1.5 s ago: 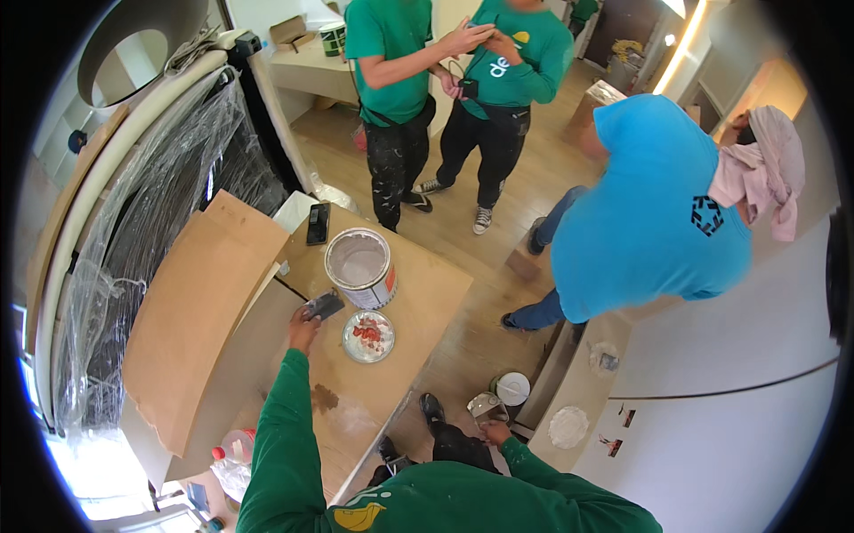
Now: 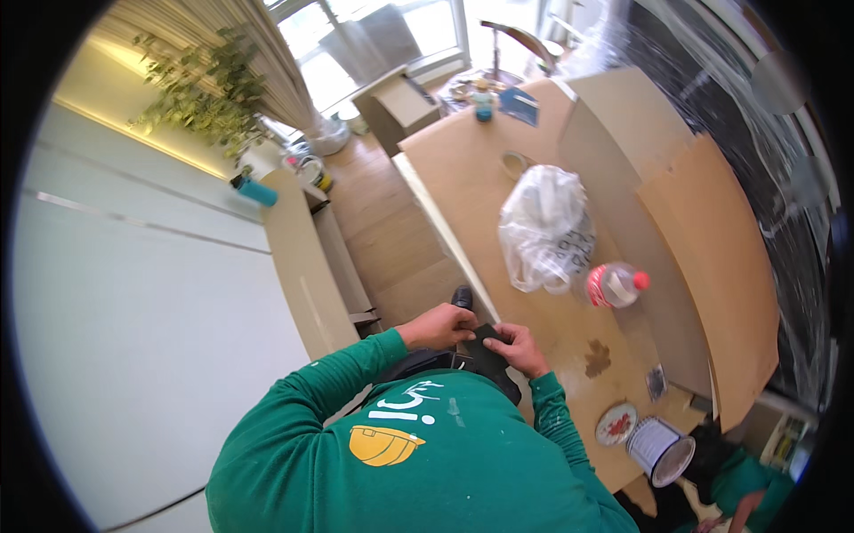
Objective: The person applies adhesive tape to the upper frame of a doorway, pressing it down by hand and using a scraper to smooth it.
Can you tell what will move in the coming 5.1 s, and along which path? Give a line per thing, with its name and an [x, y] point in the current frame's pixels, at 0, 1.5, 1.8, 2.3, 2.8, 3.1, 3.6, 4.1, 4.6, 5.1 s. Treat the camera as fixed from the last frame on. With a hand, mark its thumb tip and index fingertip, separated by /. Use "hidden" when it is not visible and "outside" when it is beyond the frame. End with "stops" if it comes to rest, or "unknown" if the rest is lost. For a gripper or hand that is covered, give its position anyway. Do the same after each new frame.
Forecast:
dark folded sandpaper: [486, 346] [285, 145] [299, 92] [356, 42] [383, 86] [382, 99] [387, 76] [439, 56] [480, 12] outside
left hand: [471, 337]/[473, 329] [273, 160]/[272, 160] [290, 101]/[292, 98] [285, 59]/[289, 55] [324, 28]/[330, 28] [350, 17]/[355, 20] [345, 31]/[346, 39] [375, 40]/[376, 49] [404, 10]/[403, 18] outside/[439, 5]
right hand: [486, 340]/[483, 333] [292, 130]/[298, 121] [293, 85]/[293, 83] [357, 38]/[359, 42] [380, 88]/[388, 83] [381, 97]/[392, 96] [384, 76]/[392, 75] [442, 54]/[449, 58] [475, 51]/[475, 59] outside

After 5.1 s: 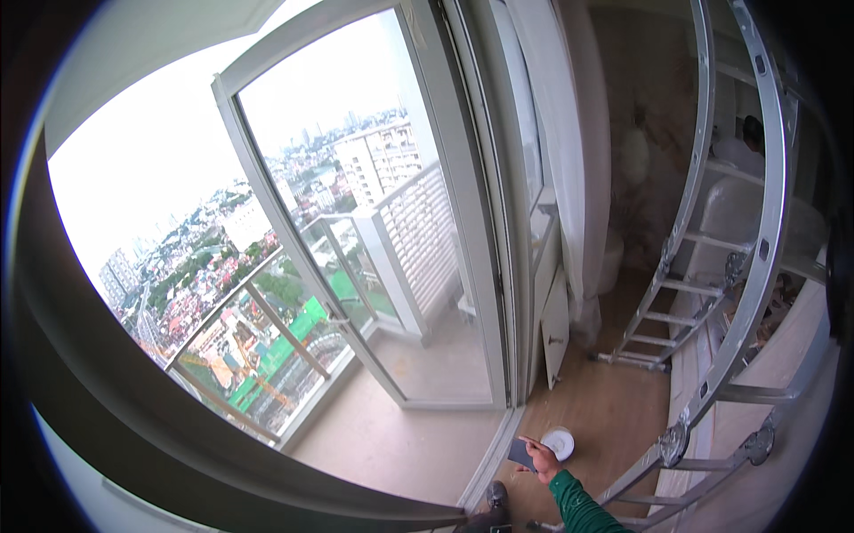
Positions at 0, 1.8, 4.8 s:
dark folded sandpaper: [522, 453] outside outside
right hand: [526, 441]/[519, 435] outside outside

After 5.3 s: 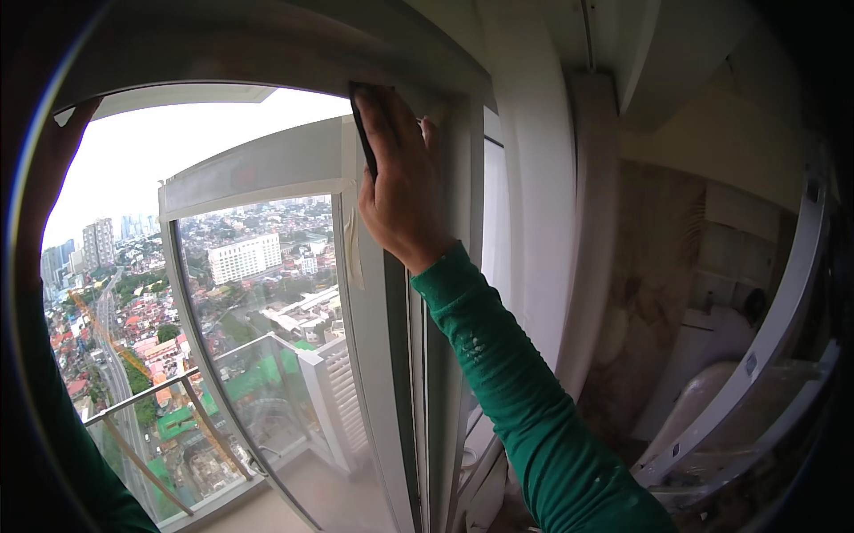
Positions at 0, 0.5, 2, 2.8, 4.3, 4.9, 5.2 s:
dark folded sandpaper: [366, 131] [409, 118] [337, 95] [233, 92] [407, 113] [314, 101] [197, 72]
right hand: [381, 150]/[378, 89] [358, 152]/[404, 79] [314, 137]/[328, 55] [247, 137]/[249, 38] [373, 152]/[410, 80] [306, 147]/[326, 58] [193, 148]/[211, 41]

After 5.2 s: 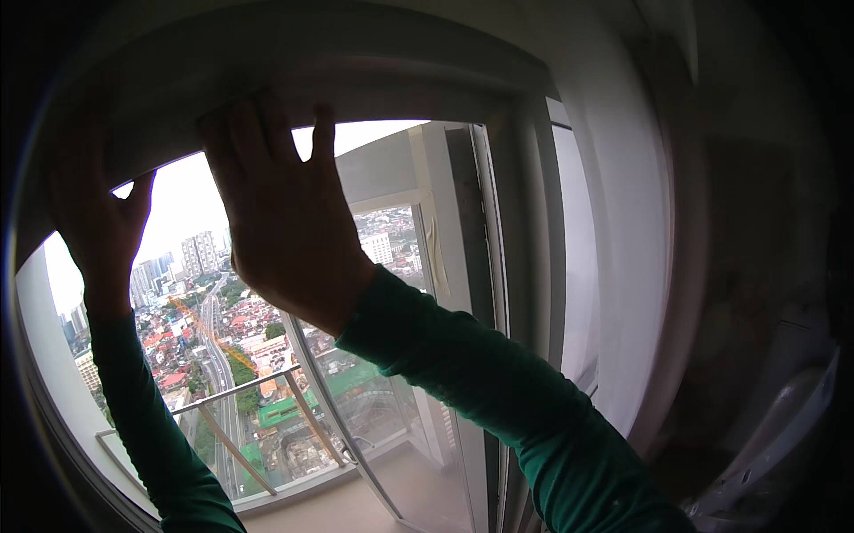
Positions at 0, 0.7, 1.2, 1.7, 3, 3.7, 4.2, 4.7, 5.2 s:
dark folded sandpaper: [235, 133] [415, 152] [457, 173] [508, 212] [487, 216] [387, 145] [220, 161] [250, 147] [272, 122]
left hand: [135, 150]/[110, 104] [139, 155]/[114, 108] [155, 153]/[113, 109] [361, 150]/[359, 97] [276, 141]/[250, 93] [179, 154]/[154, 130] [79, 189]/[63, 178] [77, 187]/[59, 176] [78, 181]/[60, 170]
right hand: [253, 192]/[236, 108] [440, 173]/[447, 104] [471, 225]/[450, 173] [515, 232]/[507, 194] [498, 239]/[489, 201] [411, 181]/[383, 124] [197, 199]/[233, 92] [215, 173]/[260, 86] [207, 158]/[254, 81]

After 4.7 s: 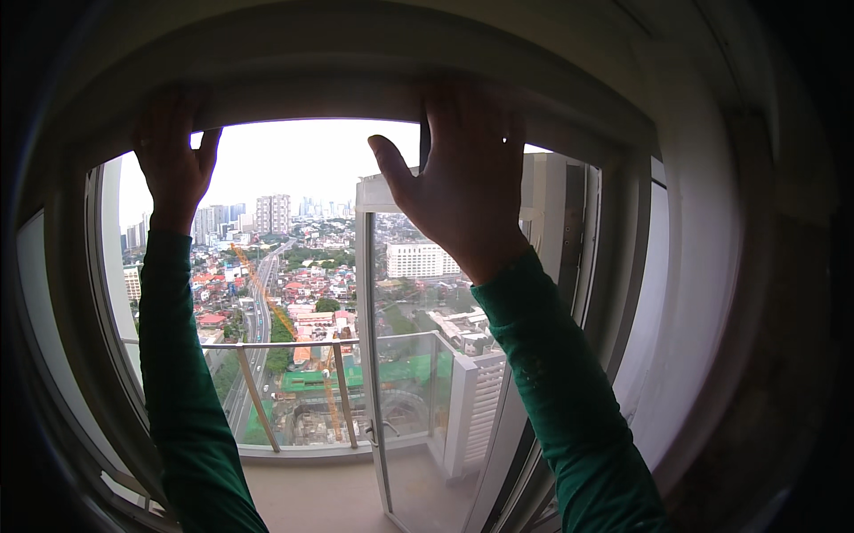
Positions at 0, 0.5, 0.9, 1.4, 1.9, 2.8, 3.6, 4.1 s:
dark folded sandpaper: [426, 133] [450, 120] [433, 113] [473, 130] [504, 149] [439, 145] [632, 320] [620, 319]
left hand: [217, 108]/[201, 91] [220, 103]/[204, 86] [227, 110]/[207, 83] [223, 110]/[206, 85] [188, 118]/[173, 97] [185, 125]/[173, 104] [298, 136]/[267, 98] [524, 104]/[532, 67]
right hand: [388, 144]/[444, 86] [385, 129]/[437, 80] [375, 128]/[429, 75] [409, 147]/[459, 89] [459, 162]/[513, 112] [444, 184]/[446, 104] [624, 332]/[642, 299] [608, 328]/[627, 300]

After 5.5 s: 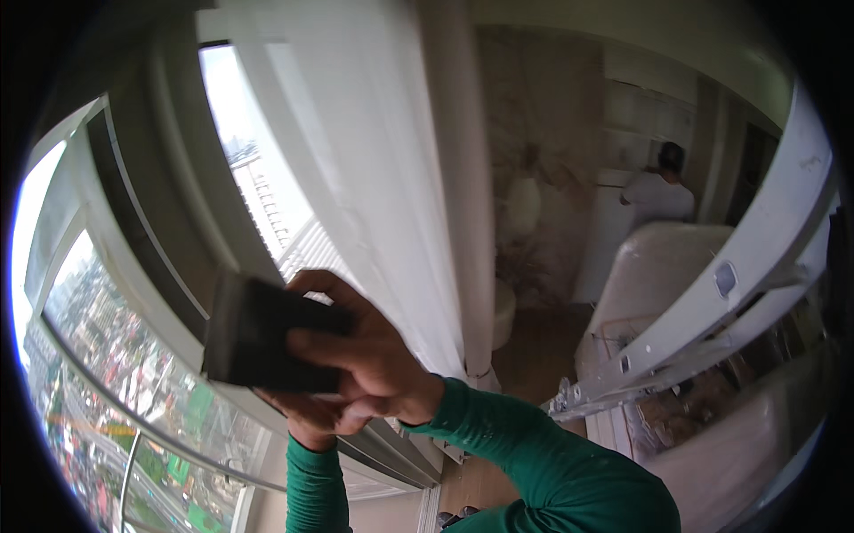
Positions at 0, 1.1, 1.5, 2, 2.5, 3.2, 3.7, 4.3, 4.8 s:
right hand: [293, 339]/[288, 282] [222, 214]/[221, 144] [186, 236]/[196, 137] [255, 227]/[235, 166] unknown

